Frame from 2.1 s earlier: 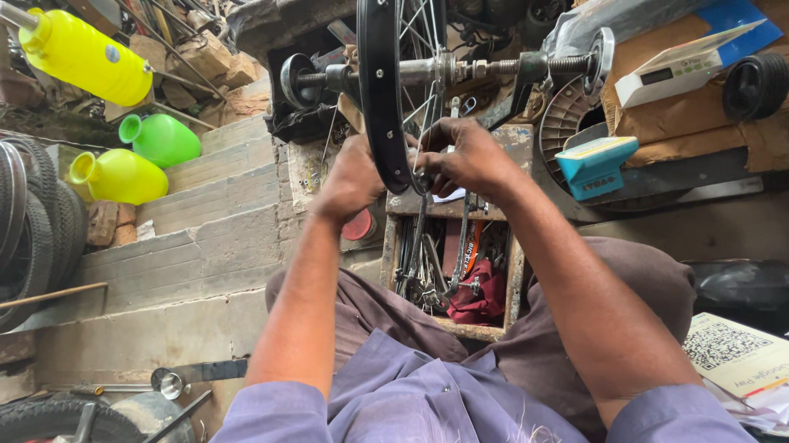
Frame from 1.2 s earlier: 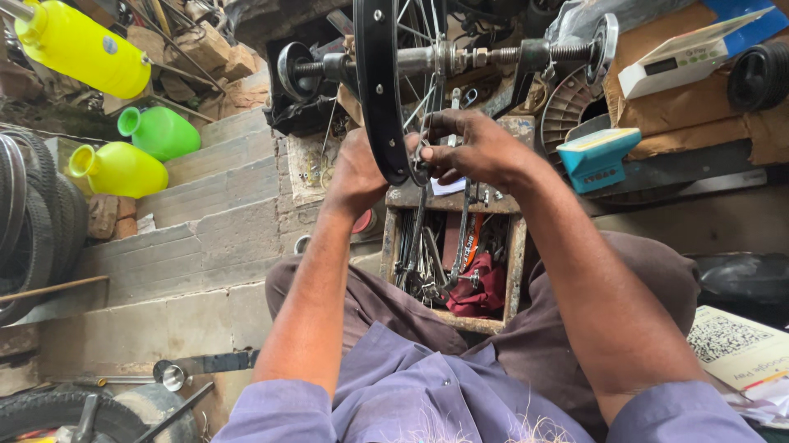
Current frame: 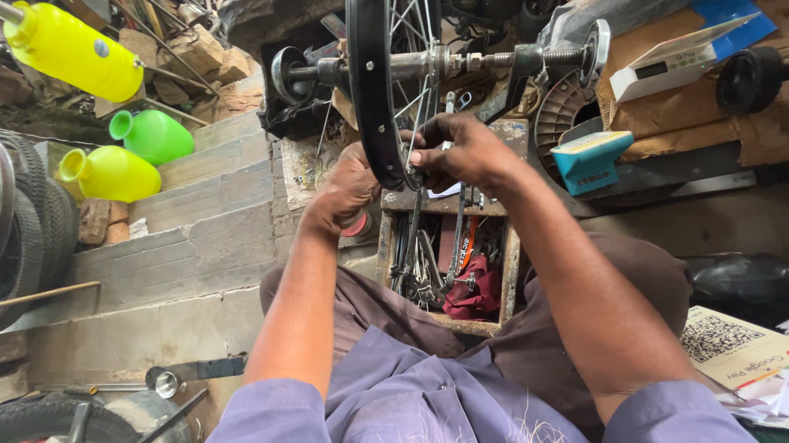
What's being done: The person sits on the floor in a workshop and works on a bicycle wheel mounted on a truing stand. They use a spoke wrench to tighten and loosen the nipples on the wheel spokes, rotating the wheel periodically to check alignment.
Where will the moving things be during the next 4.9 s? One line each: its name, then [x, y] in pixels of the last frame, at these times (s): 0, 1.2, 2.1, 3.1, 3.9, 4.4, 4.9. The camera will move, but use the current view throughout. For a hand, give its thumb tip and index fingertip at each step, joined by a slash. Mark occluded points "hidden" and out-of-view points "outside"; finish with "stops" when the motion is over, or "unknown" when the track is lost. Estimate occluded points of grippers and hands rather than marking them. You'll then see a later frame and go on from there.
black-rimmed bicycle wheel: [390, 66] [396, 68] [389, 71] [393, 61] [385, 63] [370, 63] [385, 61]
round metal spoke wrench: [412, 153] [419, 166] [410, 158] [424, 156] [435, 114] [431, 135] [408, 145]
left hand: [410, 155]/[417, 144] [418, 144]/[408, 152] [404, 147]/[401, 147] [416, 151]/[417, 147] [397, 139]/[391, 153] [391, 138]/[389, 135] [395, 130]/[398, 154]
right hand: [413, 156]/[417, 145] [416, 172]/[408, 148] [417, 161]/[414, 140] [423, 170]/[416, 139] [436, 120]/[432, 105] [440, 139]/[427, 119] [408, 153]/[410, 134]

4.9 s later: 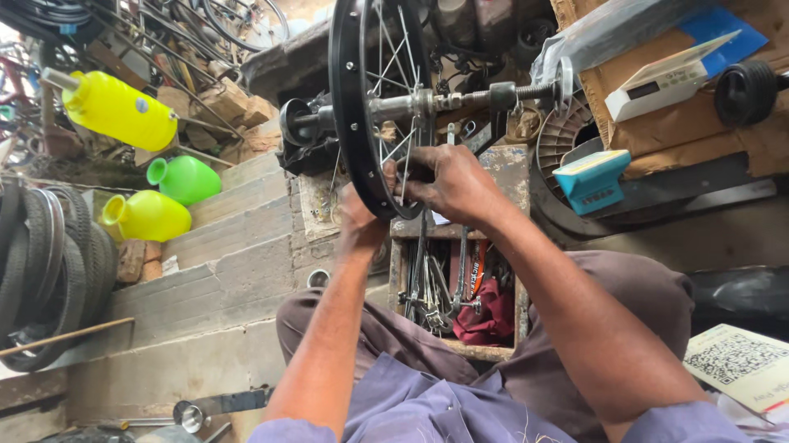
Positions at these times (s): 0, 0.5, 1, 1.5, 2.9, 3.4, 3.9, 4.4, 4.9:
round metal spoke wrench: [404, 180] [402, 190] [409, 192] [416, 179] [411, 175] [422, 184] [424, 180] [421, 180] [411, 182]
left hand: [392, 166]/[398, 187] [396, 187]/[395, 185] [405, 182]/[399, 187] [414, 188]/[405, 175] [395, 215]/[383, 194] [401, 214]/[384, 189] [400, 214]/[381, 185] [402, 213]/[388, 189] [402, 215]/[386, 191]
right hand: [404, 187]/[407, 169] [411, 184]/[424, 166] [415, 193]/[414, 187] [420, 195]/[412, 167] [403, 182]/[407, 172] [430, 187]/[419, 172] [417, 184]/[422, 176] [428, 188]/[423, 179] [412, 181]/[407, 163]

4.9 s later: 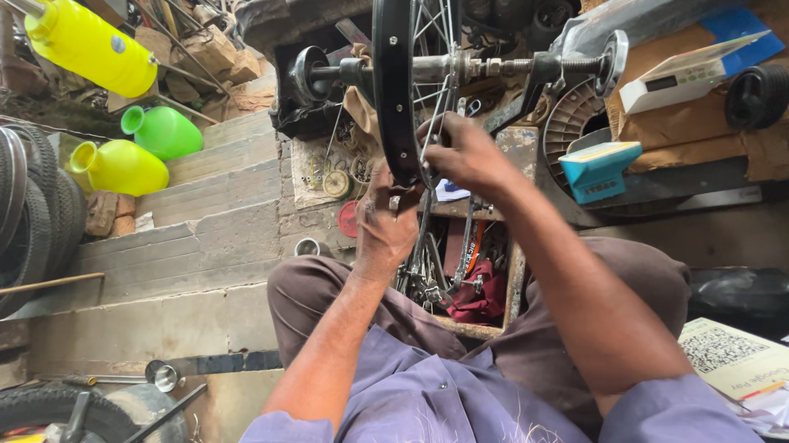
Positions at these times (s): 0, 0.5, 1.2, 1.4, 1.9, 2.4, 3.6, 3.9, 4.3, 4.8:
black-rimmed bicycle wheel: [412, 71] [414, 69] [400, 60] [394, 70] [397, 73] [391, 66] [395, 65] [389, 66] [394, 64] [386, 70]
round metal spoke wrench: [427, 153] [435, 157] [423, 157] [431, 164] [437, 160] [420, 152] [418, 152] [422, 146] [423, 147] [440, 141]
left hand: [417, 185]/[403, 158] [409, 165]/[406, 134] [420, 147]/[410, 141] [433, 149]/[410, 146] [442, 151]/[424, 139] [415, 143]/[414, 124] [416, 131]/[410, 120] [418, 132]/[408, 129] [424, 134]/[413, 128] [404, 124]/[397, 112]
right hand: [429, 151]/[424, 132] [434, 164]/[432, 150] [426, 158]/[424, 141] [435, 170]/[422, 138] [434, 172]/[424, 136] [434, 159]/[423, 139] [419, 153]/[414, 144] [433, 146]/[432, 128] [429, 147]/[423, 137] [446, 139]/[447, 131]

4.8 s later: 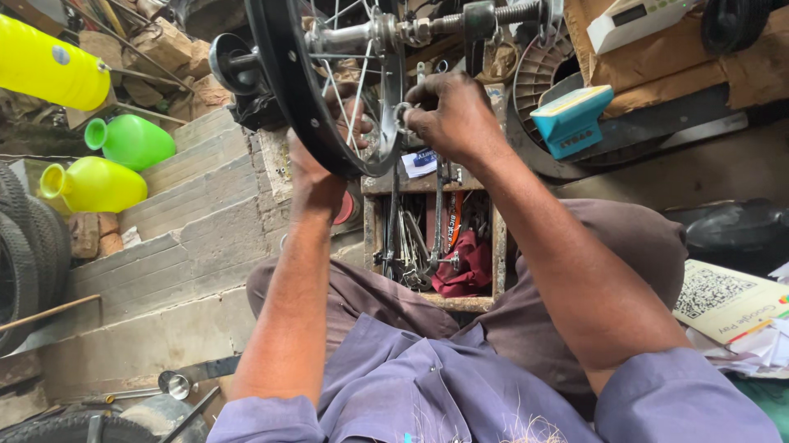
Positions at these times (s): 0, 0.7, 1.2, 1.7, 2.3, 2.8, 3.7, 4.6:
black-rimmed bicycle wheel: [328, 47] [330, 45] [335, 37] [337, 37] [339, 42] [332, 38] [338, 42] [342, 37]
round metal spoke wrench: [403, 117] [380, 123] [391, 135] [390, 133] [383, 134] [374, 134] [387, 137] [380, 128]
left hand: [357, 104]/[349, 91] [362, 106]/[366, 112] [374, 116]/[367, 123] [388, 118]/[376, 134] [373, 123]/[369, 133] [360, 121]/[358, 123] [386, 123]/[372, 133] [367, 108]/[365, 132]
right hand: [408, 114]/[409, 105] [395, 119]/[401, 104] [396, 147]/[387, 118] [393, 138]/[389, 111] [388, 139]/[384, 127] [384, 134]/[385, 123] [392, 141]/[388, 125] [385, 128]/[389, 125]

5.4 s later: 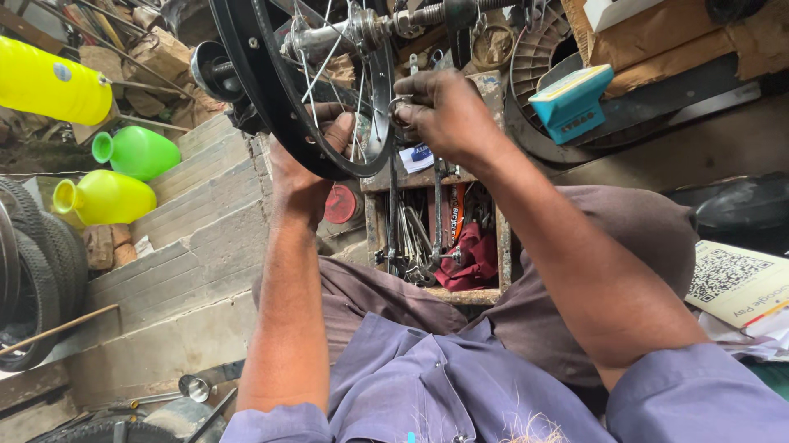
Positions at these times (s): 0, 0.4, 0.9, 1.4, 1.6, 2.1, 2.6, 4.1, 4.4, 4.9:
black-rimmed bicycle wheel: [308, 47] [308, 48] [303, 48] [307, 45] [305, 47] [312, 47] [313, 48] [325, 52] [327, 51] [317, 54]
round metal spoke wrench: [399, 111] [385, 114] [368, 125] [373, 130] [367, 133] [369, 134] [365, 133] [370, 144] stops
left hand: [350, 116]/[344, 112] [349, 118]/[348, 121] [348, 109]/[351, 106] [352, 122]/[353, 116] [347, 115]/[351, 122] [347, 118]/[349, 119] [348, 115]/[342, 142] [353, 121]/[348, 139] [358, 126]/[355, 132] [348, 126]/[355, 136]
right hand: [402, 111]/[397, 91] [390, 114]/[388, 93] [375, 134]/[367, 111] [382, 118]/[373, 111] [379, 139]/[365, 122] [378, 134]/[367, 116] [360, 136]/[371, 121] [373, 152]/[362, 126] [364, 144]/[372, 118] [374, 148]/[363, 114]

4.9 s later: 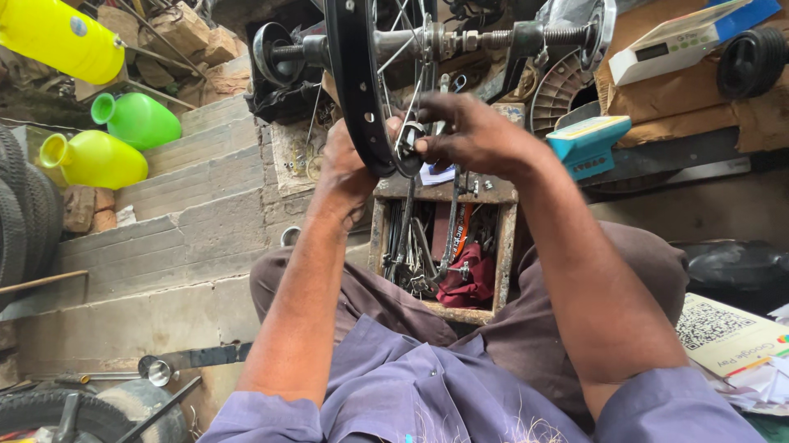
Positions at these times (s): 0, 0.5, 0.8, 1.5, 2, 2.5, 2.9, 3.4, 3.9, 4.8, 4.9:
left hand: [396, 121]/[398, 132] [418, 148]/[408, 136] [402, 133]/[403, 127] [407, 133]/[403, 136] [405, 132]/[402, 126] [423, 140]/[399, 130] [401, 137]/[398, 133] [405, 135]/[403, 136] [419, 138]/[394, 148] [413, 131]/[393, 140] [408, 130]/[403, 137]
right hand: [417, 146]/[408, 113] [406, 147]/[400, 133] [413, 144]/[405, 127] [414, 150]/[401, 141] [418, 147]/[406, 127] [419, 159]/[409, 125] [415, 150]/[402, 132] [421, 154]/[407, 129] [418, 163]/[405, 135] [421, 158]/[409, 129] [420, 150]/[413, 127]

